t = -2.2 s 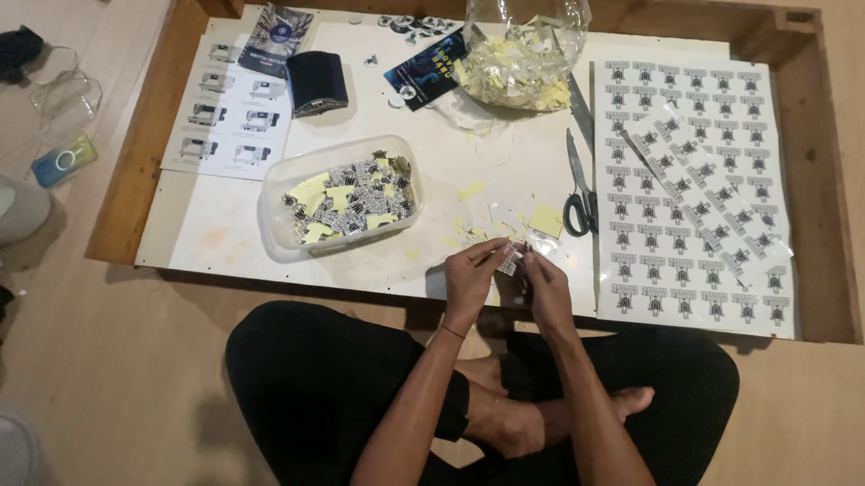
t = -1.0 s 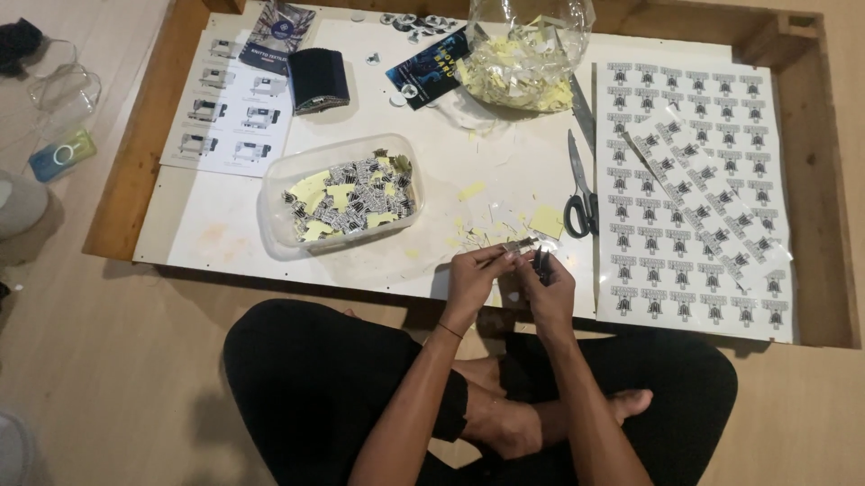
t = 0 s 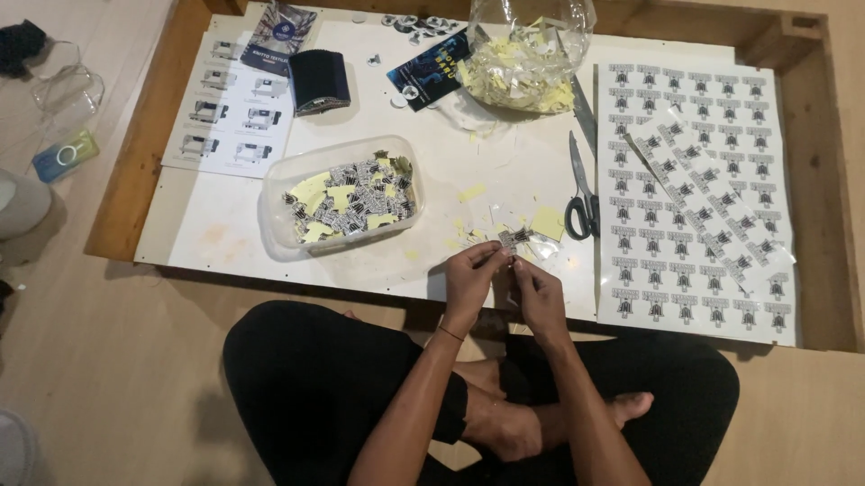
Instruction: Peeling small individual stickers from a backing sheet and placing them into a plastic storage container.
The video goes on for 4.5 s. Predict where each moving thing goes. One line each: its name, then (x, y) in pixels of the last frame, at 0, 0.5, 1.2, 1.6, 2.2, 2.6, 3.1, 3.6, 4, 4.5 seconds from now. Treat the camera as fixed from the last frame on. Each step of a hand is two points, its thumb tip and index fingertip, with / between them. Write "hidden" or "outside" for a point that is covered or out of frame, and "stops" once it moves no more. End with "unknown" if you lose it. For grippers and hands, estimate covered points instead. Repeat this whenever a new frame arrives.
small black snips: (516, 271) (516, 272) (517, 273) (517, 271) (517, 273) (518, 272) (528, 275) (522, 274) (523, 275) (551, 270)
right hand: (519, 266)/(506, 263) (517, 263)/(503, 273) (516, 268)/(504, 268) (516, 267)/(504, 263) (514, 266)/(501, 282) (515, 264)/(500, 277) (517, 265)/(518, 256) (513, 264)/(513, 257) (515, 263)/(513, 258) (534, 260)/(534, 254)

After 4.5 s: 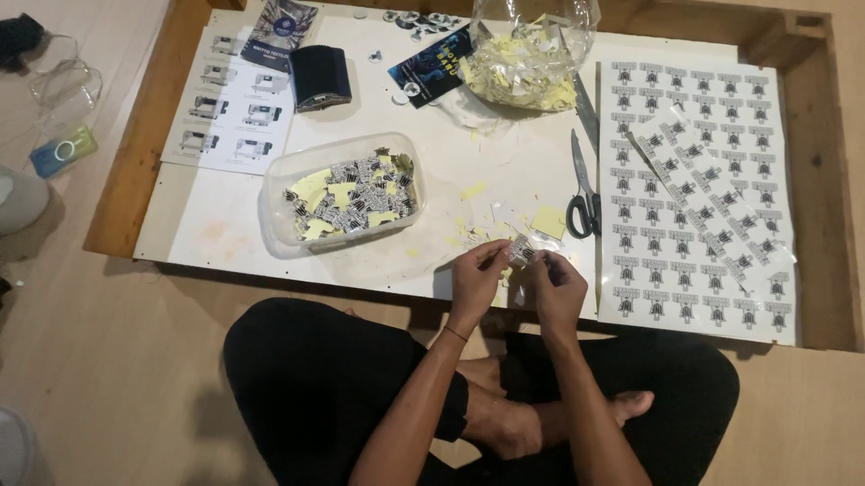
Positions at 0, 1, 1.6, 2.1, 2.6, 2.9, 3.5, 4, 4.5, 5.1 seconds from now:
small trimmed black-and-white sticker: (523, 251) (499, 246) stops
small black snips: (551, 270) (521, 273) stops
right hand: (535, 259)/(535, 253) (524, 264)/(513, 260) (520, 258)/(512, 286) (523, 260)/(514, 289) (521, 272)/(509, 275) (521, 271)/(508, 273) (520, 271)/(508, 274) (515, 275)/(506, 269) (517, 272)/(508, 267) (517, 267)/(506, 278)

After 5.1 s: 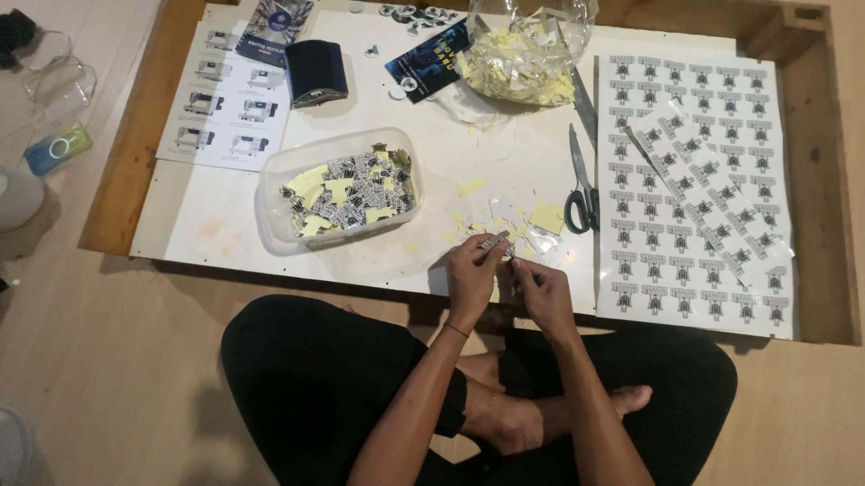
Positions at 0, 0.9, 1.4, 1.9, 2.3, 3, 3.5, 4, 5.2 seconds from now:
small black snips: (516, 271) (516, 272) (516, 271) (516, 273) (518, 273) (517, 274) (518, 272) (517, 272) (547, 267)
left hand: (500, 241)/(499, 240) (502, 242)/(500, 241) (503, 241)/(501, 239) (504, 243)/(505, 237) (506, 245)/(507, 240) (504, 242)/(504, 238) (507, 242)/(502, 240) (509, 242)/(504, 241) (517, 246)/(513, 244)
right hand: (515, 263)/(504, 274) (516, 263)/(505, 271) (516, 264)/(505, 273) (518, 266)/(507, 278) (515, 266)/(506, 284) (514, 268)/(507, 292) (520, 265)/(505, 283) (520, 263)/(506, 285) (525, 260)/(524, 255)

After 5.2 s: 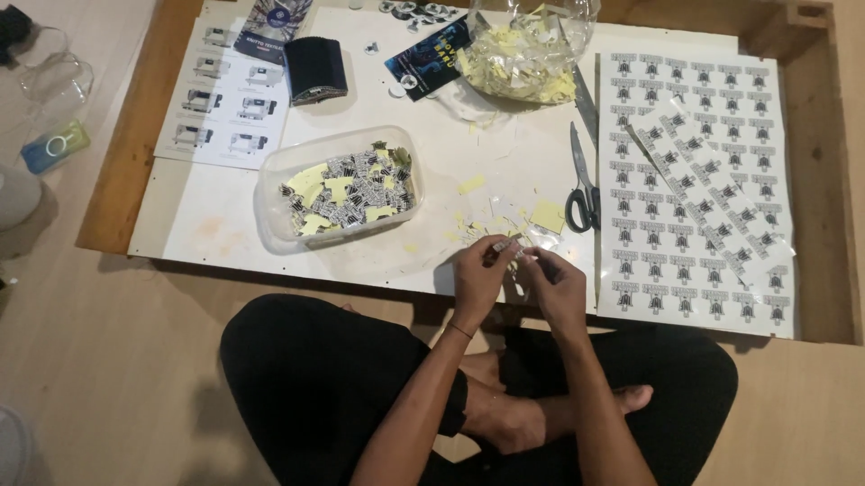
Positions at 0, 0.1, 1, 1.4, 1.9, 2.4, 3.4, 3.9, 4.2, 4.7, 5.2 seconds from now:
small trimmed black-and-white sticker: (511, 248) (513, 248) (514, 233) (458, 190) hidden hidden hidden hidden hidden hidden hidden
square printed sticker with glossy backing: (543, 238) (543, 238) (543, 238) (543, 238) (543, 238) (543, 238) (551, 265) (545, 253) (533, 257) (522, 250) (511, 239)
small black snips: (546, 266) (543, 267) (555, 256) (492, 195) (548, 248) (578, 270) (572, 266) (576, 273) (567, 277) (579, 271) (571, 271)
left hand: (516, 245)/(512, 243) (520, 246)/(514, 246) (482, 223)/(504, 233) (507, 252)/(520, 249) (524, 247)/(533, 262) (506, 261)/(518, 269) (504, 258)/(516, 265) (532, 266)/(531, 258) (523, 263)/(515, 249) (508, 256)/(506, 249) (501, 250)/(497, 242)
right hand: (524, 260)/(523, 254) (525, 264)/(525, 260) (534, 245)/(529, 252) (463, 196)/(468, 192) (528, 244)/(528, 234) (563, 279)/(564, 260) (544, 282)/(559, 266) (545, 276)/(562, 248) (543, 282)/(548, 253) (553, 259)/(544, 258) (550, 265)/(549, 247)

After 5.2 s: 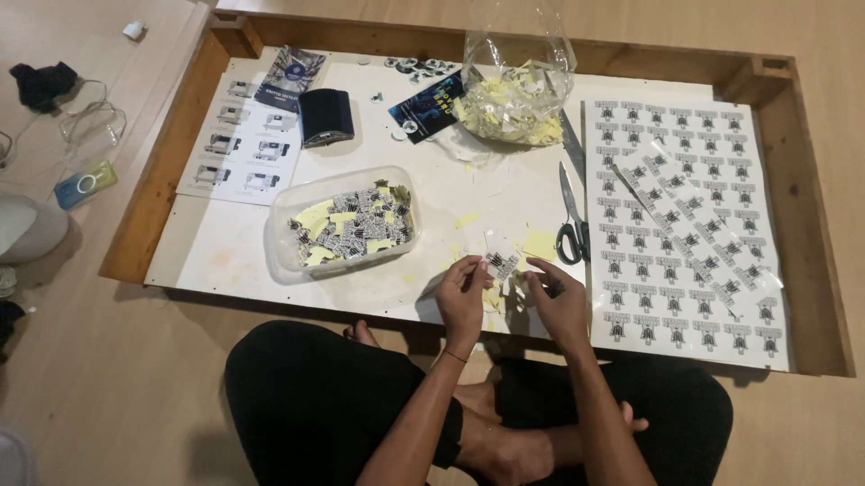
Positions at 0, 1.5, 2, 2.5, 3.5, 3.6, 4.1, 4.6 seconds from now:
square printed sticker with glossy backing: (499, 261) (492, 270) (499, 269) (504, 254) (515, 255) stops
small black snips: (550, 283) (522, 296) (544, 284) (536, 290) (544, 275) stops
left hand: (484, 265)/(481, 258) (494, 270)/(483, 257) (497, 268)/(487, 242) (494, 267)/(488, 261) (503, 271)/(496, 264) (505, 273)/(498, 264) (499, 267)/(499, 267) (501, 268)/(505, 271)
right hand: (530, 278)/(529, 261) (495, 299)/(499, 313) (523, 279)/(515, 276) (550, 264)/(521, 277) (523, 272)/(523, 280) stops

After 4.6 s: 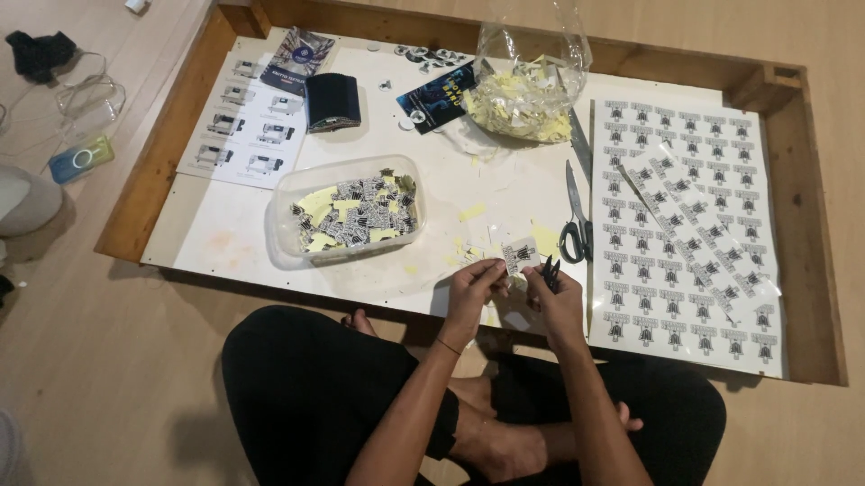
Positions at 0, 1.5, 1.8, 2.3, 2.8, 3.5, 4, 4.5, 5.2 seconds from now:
square printed sticker with glossy backing: (522, 255) (509, 275) (505, 272) (517, 280) (522, 258) (505, 247) stops
small black snips: (550, 274) (552, 272) (549, 273) (556, 271) (551, 272) (529, 282) (511, 277) stops
left hand: (504, 265)/(508, 268) (523, 280)/(516, 269) (525, 276)/(516, 274) (521, 287)/(512, 296) (507, 266)/(506, 265) (497, 259)/(495, 260) stops
right hand: (528, 270)/(528, 278) (530, 269)/(528, 271) (525, 272)/(524, 273) (530, 269)/(533, 270) (528, 271)/(532, 285) (538, 263)/(513, 269) (515, 272)/(512, 301) stops

